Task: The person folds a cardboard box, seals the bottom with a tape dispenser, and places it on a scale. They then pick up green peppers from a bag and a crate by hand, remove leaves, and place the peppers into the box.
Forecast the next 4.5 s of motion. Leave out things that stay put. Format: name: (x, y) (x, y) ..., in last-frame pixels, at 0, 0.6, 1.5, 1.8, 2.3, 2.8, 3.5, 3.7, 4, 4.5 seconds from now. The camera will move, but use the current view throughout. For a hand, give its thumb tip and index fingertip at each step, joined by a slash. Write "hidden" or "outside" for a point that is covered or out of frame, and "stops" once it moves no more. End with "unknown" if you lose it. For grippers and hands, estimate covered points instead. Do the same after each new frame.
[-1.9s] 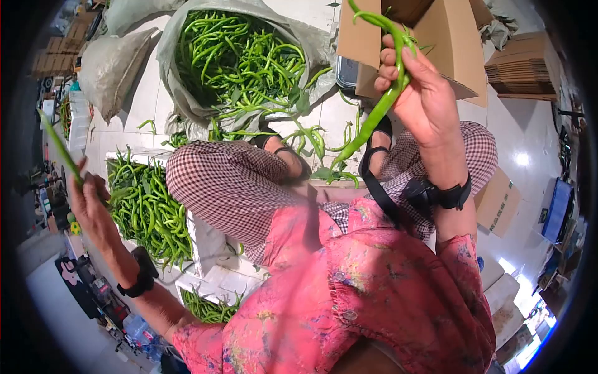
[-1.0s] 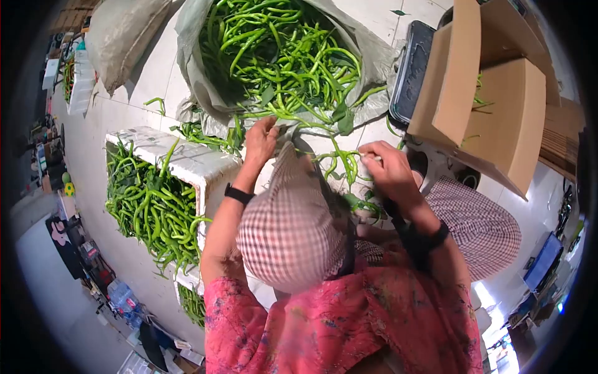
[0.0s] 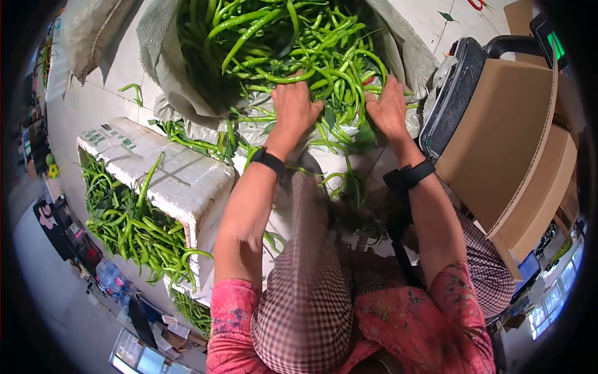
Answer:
large bunch of green peppers: hidden hidden (328, 121) (335, 123) (314, 135) (321, 139) (244, 123) (273, 133) (304, 141) (325, 141)
left hand: (319, 104)/(305, 77) (347, 112)/(342, 94) (318, 162)/(310, 143) (326, 137)/(324, 124) (300, 144)/(300, 138) (320, 149)/(324, 139) (248, 140)/(252, 122) (277, 152)/(273, 132) (315, 161)/(308, 150) (333, 160)/(330, 151)
right hand: (370, 92)/(388, 82) (366, 89)/(364, 92) (380, 121)/(383, 118) (361, 119)/(358, 117) (354, 142)/(348, 127) (332, 153)/(329, 138) (338, 178)/(343, 168) (348, 164)/(357, 162) (359, 157)/(366, 152) (341, 189)/(338, 165)

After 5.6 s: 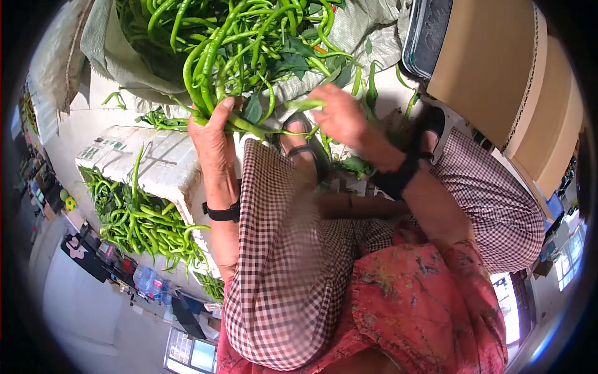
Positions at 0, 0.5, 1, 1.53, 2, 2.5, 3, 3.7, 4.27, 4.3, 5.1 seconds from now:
large bunch of green peppers: (213, 93) (189, 100) (210, 90) (223, 86) (227, 86) (221, 93) (221, 94) (71, 190) hidden hidden (311, 368)
small bunch of green peppers: (306, 104) (323, 80) (361, 65) (378, 79) (373, 73) (382, 93) (348, 92) (376, 105) (475, 225) (480, 230) hidden
green pepper leaf: (252, 109) (231, 115) (256, 112) (265, 110) (268, 109) (262, 116) (263, 115) (133, 164) (149, 372) outside (391, 344)
left hand: (227, 100)/(218, 88) (200, 111)/(193, 100) (220, 104)/(218, 94) (232, 99)/(226, 88) (235, 100)/(231, 91) (228, 107)/(228, 103) (229, 105)/(228, 99) (76, 209)/(74, 175) unknown
right hand: (322, 107)/(317, 95) (332, 89)/(326, 82) (357, 64)/(346, 70) (375, 86)/(378, 83) (373, 81)/(376, 77) (375, 84)/(361, 84) (333, 112)/(345, 111) (373, 115)/(355, 93) (483, 234)/(468, 182) (489, 240)/(476, 188) unknown

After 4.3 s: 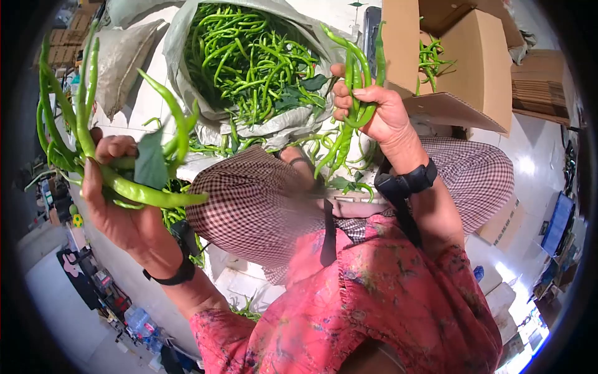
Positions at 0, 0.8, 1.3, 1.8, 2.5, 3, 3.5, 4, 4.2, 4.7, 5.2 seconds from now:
large bunch of green peppers: (95, 151) (255, 125) (296, 135) (309, 140) (328, 125) (338, 125) (338, 135) (326, 146) (325, 149) (339, 137) (339, 133)
small bunch of green peppers: (355, 93) (476, 66) hidden hidden hidden hidden hidden hidden hidden hidden hidden
green pepper leaf: (151, 161) (322, 166) (345, 179) hidden hidden hidden hidden hidden hidden hidden hidden
left hand: (87, 168)/(101, 129) (258, 143)/(270, 115) (305, 154)/(309, 129) (323, 158)/(323, 135) (340, 151)/(331, 135) (346, 147)/(336, 130) (320, 135)/(330, 126) (307, 133)/(316, 126) (302, 136)/(311, 120) (287, 127)/(301, 122) (307, 133)/(304, 108)
right hand: (361, 93)/(330, 70) (480, 34)/(451, 21) (375, 166)/(362, 147) (396, 183)/(390, 160) (346, 137)/(339, 131) (351, 102)/(347, 108) (354, 113)/(352, 110) (354, 176)/(360, 155) (357, 179)/(363, 165) (391, 158)/(385, 157) (381, 147)/(376, 144)

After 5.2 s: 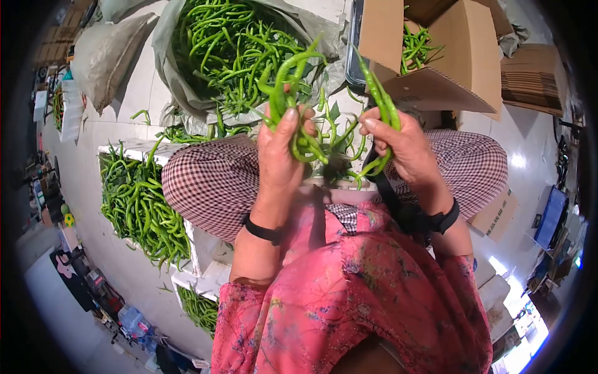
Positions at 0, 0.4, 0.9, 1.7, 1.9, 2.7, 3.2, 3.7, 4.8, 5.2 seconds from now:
large bunch of green peppers: (322, 110) (294, 125) (326, 120) (327, 103) (326, 100) (353, 109) (354, 128) (356, 136) (350, 133) (337, 140)
thin curved green peppers: hidden hidden hidden hidden hidden hidden hidden (281, 84) (294, 94) (284, 113)
left hand: (288, 110)/(286, 86) (280, 112)/(286, 96) (274, 110)/(282, 100) (320, 118)/(314, 99) (334, 125)/(320, 95) (277, 108)/(284, 96) (290, 109)/(308, 110) (253, 110)/(272, 100) (294, 108)/(298, 93) (286, 111)/(295, 97)
right hand: (367, 124)/(361, 123) (318, 157)/(316, 142) (369, 123)/(353, 114) (349, 128)/(344, 125) (327, 112)/(320, 102) (366, 124)/(353, 110) (375, 134)/(363, 122) (404, 118)/(387, 123) (347, 139)/(331, 119) (339, 163)/(327, 145)

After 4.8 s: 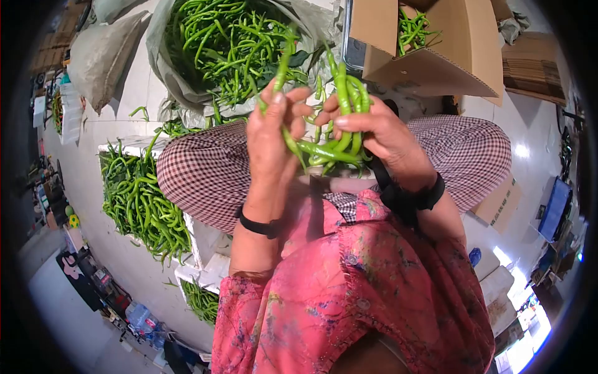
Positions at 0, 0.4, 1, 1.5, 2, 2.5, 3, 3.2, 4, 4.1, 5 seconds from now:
large bunch of green peppers: (341, 117) (328, 125) (363, 126) (362, 110) (472, 135) (465, 137) (427, 116) (404, 120) (321, 187) (311, 199) (346, 114)
thin curved green peppers: (282, 79) (272, 100) (187, 98) hidden hidden hidden hidden hidden hidden hidden hidden
long curved green pepper: hidden hidden hidden hidden (382, 162) (385, 158) (335, 131) (311, 147) (215, 174) (201, 169) hidden
left hand: (282, 94)/(287, 79) (275, 97)/(283, 83) (196, 103)/(196, 82) (364, 149)/(346, 102) (301, 148)/(310, 128) (360, 163)/(362, 140) (293, 117)/(308, 112) (271, 126)/(284, 112) (135, 155)/(143, 118) (115, 153)/(121, 117) (221, 183)/(212, 133)
right hand: (337, 123)/(321, 104) (330, 148)/(318, 130) (377, 125)/(344, 108) (350, 118)/(343, 93) (495, 171)/(481, 138) (485, 178)/(473, 145) (448, 136)/(421, 100) (414, 133)/(390, 110) (357, 213)/(295, 170) (352, 224)/(295, 178) (345, 121)/(330, 88)

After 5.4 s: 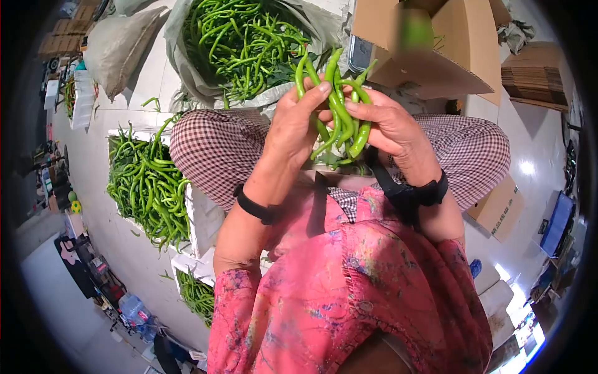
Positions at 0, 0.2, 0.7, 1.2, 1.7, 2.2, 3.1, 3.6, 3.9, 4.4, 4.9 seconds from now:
large bunch of green peppers: (336, 105) (336, 107) (343, 97) (298, 103) (327, 90) (322, 75) (516, 35) (475, 14) outside (458, 9) (401, 1)
left hand: (327, 83)/(335, 83) (340, 94)/(341, 87) (354, 111)/(345, 89) (287, 93)/(304, 65) (317, 85)/(332, 71) (327, 84)/(335, 69) (379, 72)/(375, 42) (384, 48)/(382, 41) (383, 36)/(369, 36) (378, 42)/(371, 38) (376, 45)/(373, 38)
right hand: (351, 104)/(326, 87) (345, 107)/(326, 94) (348, 95)/(338, 86) (376, 121)/(372, 100) (342, 109)/(329, 97) (337, 117)/(333, 89) (526, 32)/(494, 5) outside outside (452, 2)/(449, 1) (461, 13)/(461, 2)

